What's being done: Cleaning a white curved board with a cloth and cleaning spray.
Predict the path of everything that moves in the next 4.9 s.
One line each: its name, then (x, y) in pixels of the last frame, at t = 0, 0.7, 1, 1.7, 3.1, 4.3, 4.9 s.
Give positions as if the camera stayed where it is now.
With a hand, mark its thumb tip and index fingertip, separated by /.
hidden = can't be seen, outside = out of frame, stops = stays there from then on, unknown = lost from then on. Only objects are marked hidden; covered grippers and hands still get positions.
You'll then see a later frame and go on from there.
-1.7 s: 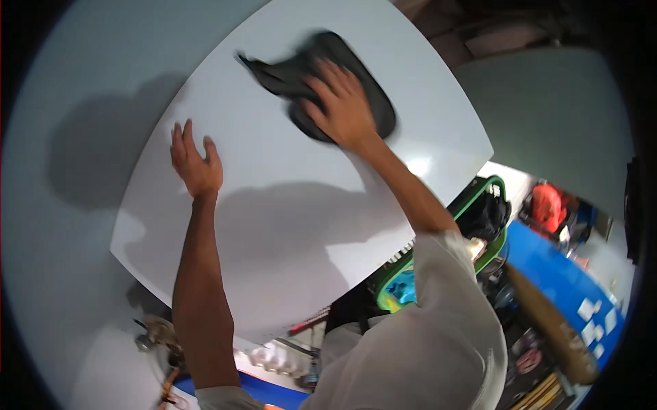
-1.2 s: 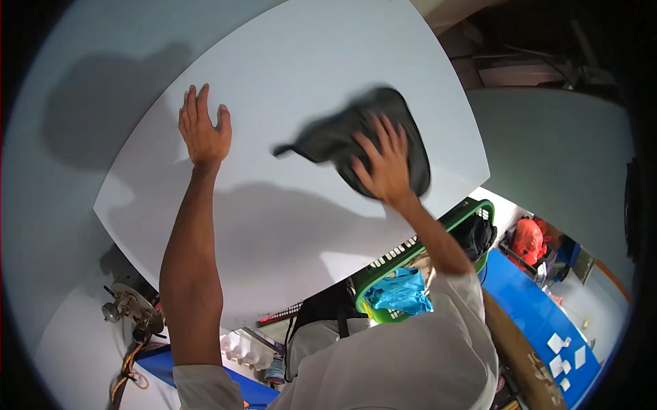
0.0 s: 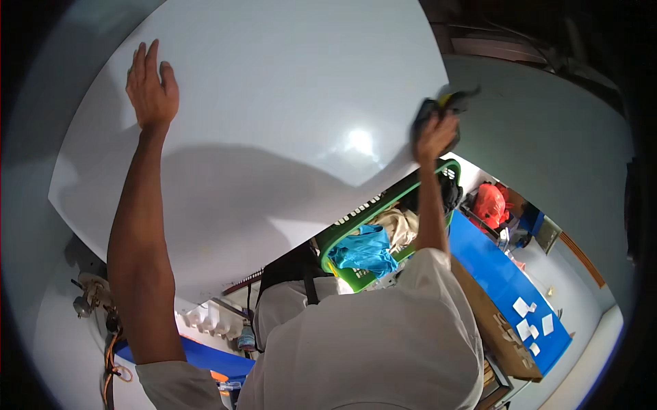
dark grey and yellow cloth: (436, 123) (405, 68) (296, 175) (210, 16) (265, 102) (177, 35) (161, 98)
left hand: (164, 63)/(157, 40) (168, 64)/(159, 41) (167, 65)/(159, 43) (159, 67)/(146, 42) (163, 72)/(145, 46) (117, 209)/(98, 207) (116, 206)/(97, 205)
right hand: (429, 116)/(445, 109) (382, 56)/(403, 43) (287, 202)/(279, 176) (205, 23)/(193, 9) (261, 115)/(248, 88) (158, 53)/(155, 26) (161, 117)/(148, 93)

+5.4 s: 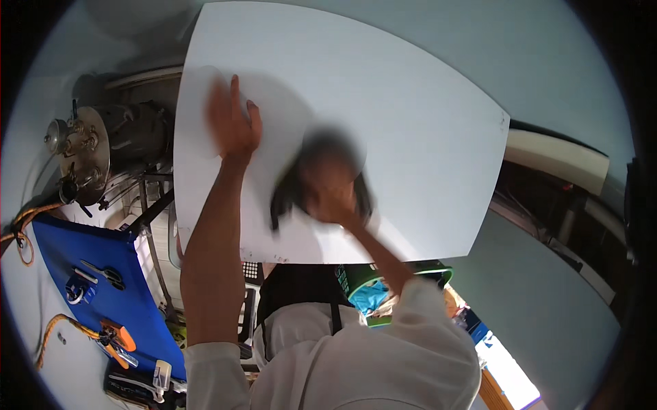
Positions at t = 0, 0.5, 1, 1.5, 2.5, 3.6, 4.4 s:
dark grey and yellow cloth: (323, 182) (300, 236) (437, 92) (243, 44) (493, 132) (219, 74) (277, 105)
left hand: (247, 102)/(236, 77) (244, 108)/(235, 80) (248, 116)/(235, 85) (248, 119)/(234, 88) (238, 117)/(219, 92) (218, 189)/(189, 175) (217, 183)/(190, 169)
right hand: (308, 198)/(302, 169) (299, 247)/(290, 227) (424, 74)/(442, 77) (213, 46)/(223, 30) (494, 120)/(499, 123) (198, 88)/(195, 64) (272, 126)/(273, 108)

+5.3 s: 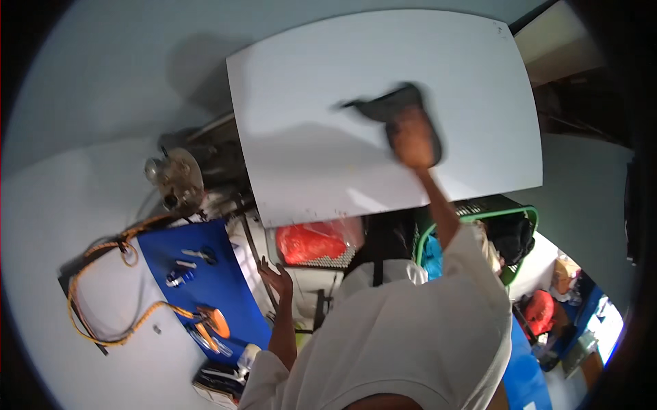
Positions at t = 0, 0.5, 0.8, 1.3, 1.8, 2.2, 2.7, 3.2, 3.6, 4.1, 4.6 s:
dark grey and yellow cloth: (408, 123) (288, 185) (318, 184) (494, 158) (514, 171) (445, 148) (477, 118) (296, 167) (506, 107) (353, 129) (503, 65)
left hand: (276, 264)/(263, 257) (317, 294)/(317, 289) (290, 280)/(292, 276) (286, 219)/(271, 206) (306, 194)/(293, 174) (304, 203)/(288, 186) (306, 199)/(291, 183) (300, 146)/(289, 127) (340, 170)/(339, 148) (334, 138)/(331, 117) (294, 156)/(280, 140)
right hand: (384, 135)/(386, 119) (282, 206)/(273, 195) (324, 200)/(311, 191) (481, 147)/(493, 140) (501, 176)/(508, 166) (418, 154)/(431, 142) (459, 125)/(467, 112) (284, 186)/(280, 165) (491, 103)/(507, 98) (346, 155)/(342, 124) (487, 50)/(499, 49)

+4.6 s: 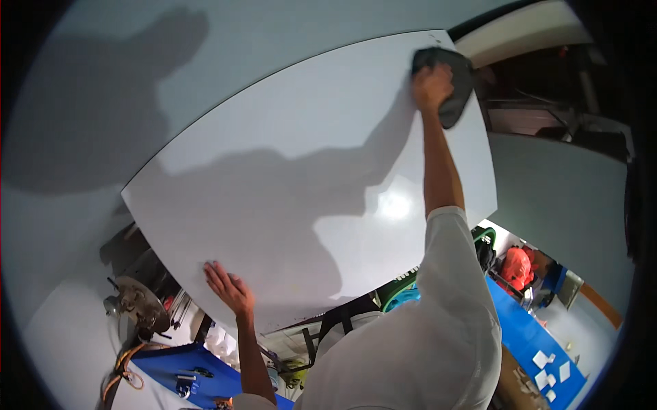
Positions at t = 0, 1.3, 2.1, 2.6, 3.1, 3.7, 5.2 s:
dark grey and yellow cloth: (443, 84) (301, 92) (288, 261) (295, 372) (371, 333) (377, 319) (320, 327)
translucent spray bottle: outside outside outside outside outside outside (348, 306)
left hand: (234, 275)/(214, 262) (241, 270)/(221, 258) (301, 331)/(291, 328) (302, 377)/(297, 368) (371, 330)/(379, 326) (385, 320)/(391, 315) (326, 343)/(328, 344)
right hand: (423, 69)/(437, 62) (291, 104)/(287, 80) (293, 275)/(285, 265) (296, 379)/(285, 372) (282, 374)/(277, 377) outside (319, 295)/(323, 277)

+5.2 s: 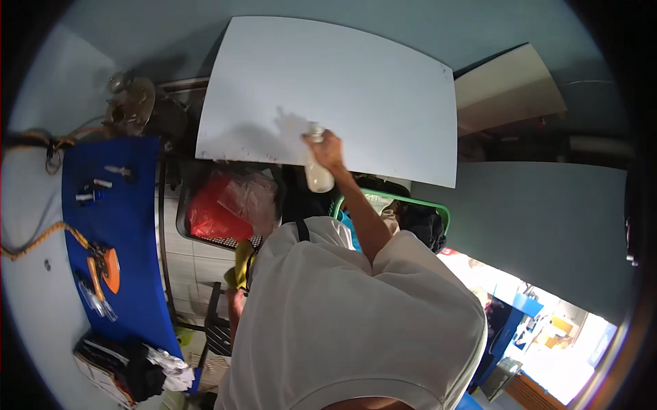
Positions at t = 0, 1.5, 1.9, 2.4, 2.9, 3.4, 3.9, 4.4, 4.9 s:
dark grey and yellow cloth: (243, 262) (235, 226) (249, 219) (225, 228) (253, 228) (370, 98) (340, 140) (339, 146) (337, 150)
translucent spray bottle: (318, 166) (364, 138) (259, 209) (225, 237) (231, 238) (115, 280) (124, 280) stops
left hand: (240, 283)/(240, 289) (231, 238)/(233, 240) (269, 225)/(239, 202) (259, 227)/(221, 205) (248, 234)/(223, 203) (132, 254)/(118, 267) (131, 264)/(116, 275) (201, 252)/(183, 258) (321, 173)/(325, 157)
right hand: (305, 137)/(314, 133) (357, 108)/(366, 110) (247, 192)/(243, 164) (223, 220)/(201, 195) (252, 186)/(245, 181) (398, 71)/(398, 69) (315, 151)/(315, 141) (334, 177)/(335, 168) (353, 147)/(361, 135)

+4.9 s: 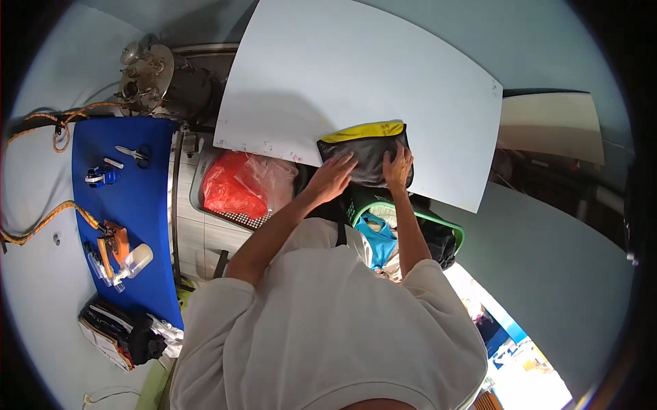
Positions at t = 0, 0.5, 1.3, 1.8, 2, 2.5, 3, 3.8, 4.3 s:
dark grey and yellow cloth: (366, 154) (337, 116) (277, 119) (283, 108) (295, 139) (274, 121) (257, 127) (293, 120) (332, 134)
left hand: (346, 177)/(353, 161) (262, 171)/(254, 153) (173, 119)/(165, 115) (175, 121)/(169, 121) (176, 122)/(170, 122) (176, 122)/(171, 123) (176, 122)/(171, 123) (167, 125)/(161, 125) (171, 115)/(162, 113)
right hand: (384, 151)/(395, 140) (293, 98)/(298, 83) (258, 135)/(257, 111) (268, 122)/(269, 103) (290, 144)/(285, 128) (265, 119)/(259, 101) (248, 137)/(241, 117) (284, 129)/(283, 113) (308, 136)/(314, 121)

